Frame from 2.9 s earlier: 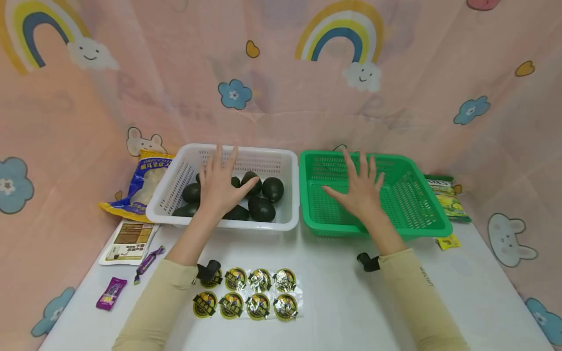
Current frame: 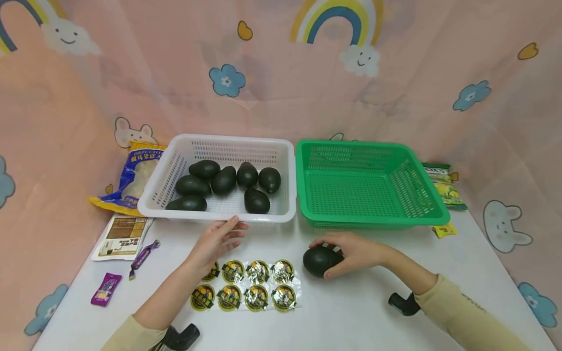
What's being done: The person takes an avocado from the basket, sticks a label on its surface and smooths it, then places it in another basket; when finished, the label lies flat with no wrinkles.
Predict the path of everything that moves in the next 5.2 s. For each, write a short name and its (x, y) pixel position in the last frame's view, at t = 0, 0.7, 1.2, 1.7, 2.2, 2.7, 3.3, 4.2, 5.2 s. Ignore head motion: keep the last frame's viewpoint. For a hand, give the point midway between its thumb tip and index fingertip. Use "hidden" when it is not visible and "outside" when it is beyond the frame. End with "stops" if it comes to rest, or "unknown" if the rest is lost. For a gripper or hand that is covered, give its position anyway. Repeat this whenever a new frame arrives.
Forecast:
dark green avocado: (322, 260) (320, 258) (318, 258) (322, 257) (322, 257) (322, 257) (320, 257) (325, 246) (326, 183)
round gold and black label: (283, 271) (283, 271) (283, 271) (279, 274) (302, 256) (322, 256) (314, 257) (318, 243) (329, 178)
left hand: (242, 221) (242, 220) (266, 269) (265, 274) (294, 260) (314, 263) (320, 260) (328, 249) (259, 227)
right hand: (318, 262) (315, 261) (303, 257) (289, 272) (311, 256) (336, 259) (328, 253) (334, 225) (285, 226)

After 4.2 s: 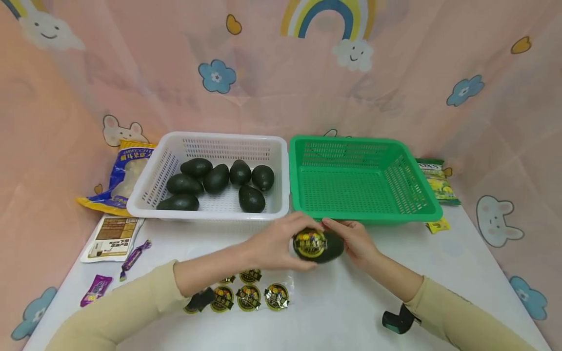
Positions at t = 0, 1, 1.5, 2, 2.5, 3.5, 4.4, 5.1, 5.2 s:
dark green avocado: (318, 245) (320, 180) stops
dark green avocado: (251, 199) (251, 199) (251, 199) (249, 203) (254, 180) (317, 256) (313, 240) stops
round gold and black label: (310, 243) (325, 176) stops
round gold and black label: (250, 274) (250, 274) (250, 274) (250, 274) (250, 274) (250, 274) (261, 279) (297, 252) (306, 251)
round gold and black label: (227, 278) (227, 278) (227, 278) (227, 278) (227, 278) (227, 278) (236, 276) (235, 286) (235, 286)
clear label backing sheet: (238, 285) (238, 285) (238, 285) (238, 285) (238, 285) (238, 285) (250, 292) (245, 301) (245, 301)
left hand: (321, 248) (252, 226) (247, 224) (247, 225) (248, 224) (249, 226) (254, 282) (290, 257) (298, 253)
right hand: (327, 223) (277, 225) (242, 185) (242, 204) (252, 184) (311, 255) (274, 280) (309, 254) (317, 250)

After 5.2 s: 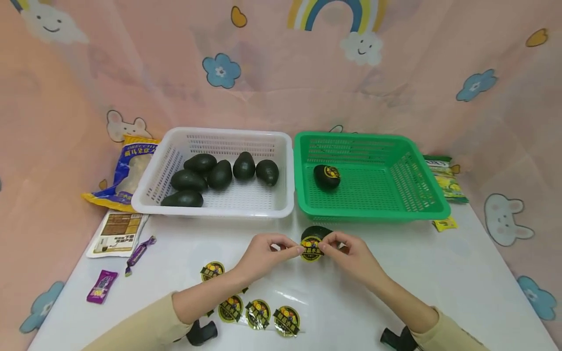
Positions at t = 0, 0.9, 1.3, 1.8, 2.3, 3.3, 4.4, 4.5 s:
dark green avocado: (318, 238) (318, 240) (322, 249) (329, 207) (316, 181) stops
dark green avocado: (244, 167) (244, 167) (244, 167) (244, 167) (244, 167) (244, 167) (235, 185) (244, 180)
round gold and black label: (311, 249) (317, 242) (318, 248) (322, 204) hidden hidden hidden hidden
left hand: (302, 251) (319, 244) (324, 253) (332, 212) (327, 230) (245, 222) stops
right hand: (322, 248) (328, 237) (338, 222) (331, 221) (328, 220) (242, 152) (234, 188) (242, 182)

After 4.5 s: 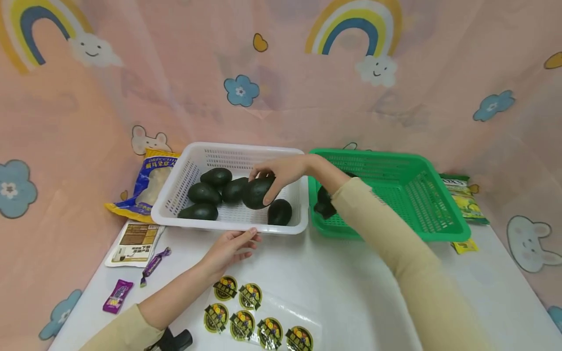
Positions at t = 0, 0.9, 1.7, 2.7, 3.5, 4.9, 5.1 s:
dark green avocado: (260, 192) (317, 274) (317, 272) (317, 272) (318, 273) (366, 200) (366, 200)
round gold and black label: (250, 296) (250, 296) (279, 305) (318, 273) (314, 272) hidden hidden
round gold and black label: (225, 288) (225, 288) (251, 295) (249, 311) stops
clear label backing sheet: (262, 314) (262, 314) (291, 319) (294, 325) stops
left hand: (260, 234) (259, 233) (266, 309) (309, 279) (322, 275) (330, 251) (289, 251)
right hand: (258, 195) (312, 275) (292, 304) (331, 272) (338, 250) (343, 237) (330, 244)

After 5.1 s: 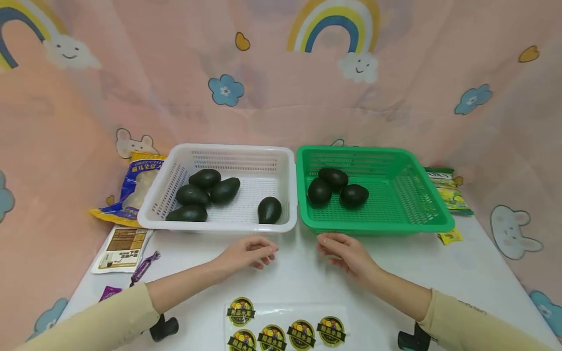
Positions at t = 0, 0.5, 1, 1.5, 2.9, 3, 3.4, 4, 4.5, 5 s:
dark green avocado: (270, 211) (270, 211) (250, 212) (245, 215) (301, 272) stops
round gold and black label: (241, 311) (241, 311) (241, 311) (241, 311) (241, 311) (241, 311) (260, 302) (278, 281) (301, 269) (298, 272)
clear label backing sheet: (285, 324) (285, 324) (285, 324) (285, 324) (285, 324) (285, 324) (303, 324) stops
left hand: (278, 249) (258, 233) (257, 234) (257, 234) (250, 296) (244, 313) (262, 305) (270, 301) (293, 277) (302, 273)
right hand: (319, 241) (250, 191) (248, 204) (242, 216) (302, 273) (301, 271) (280, 295) (292, 284) (314, 267) (308, 269)

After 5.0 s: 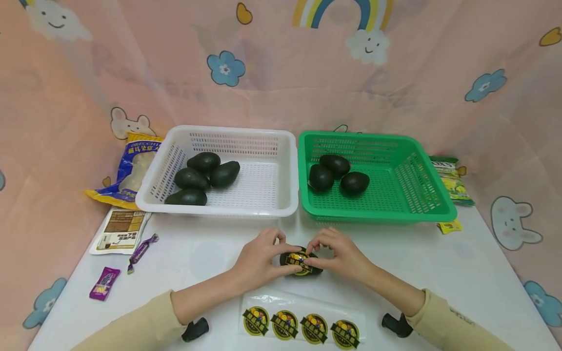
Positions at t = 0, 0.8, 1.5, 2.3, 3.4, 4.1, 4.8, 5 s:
dark green avocado: (301, 261) (305, 262) (342, 189) (339, 201) stops
dark green avocado: (225, 174) (225, 174) (225, 174) (225, 174) (226, 183) (263, 187) (300, 254) (299, 254)
round gold and black label: (299, 260) (305, 260) (343, 189) (340, 198) stops
left hand: (302, 261) (306, 267) (348, 196) (257, 232) (236, 221) (235, 219) (236, 221) (246, 237)
right hand: (308, 258) (337, 219) (337, 221) (314, 232) (223, 182) (258, 191) (295, 256) (295, 255)

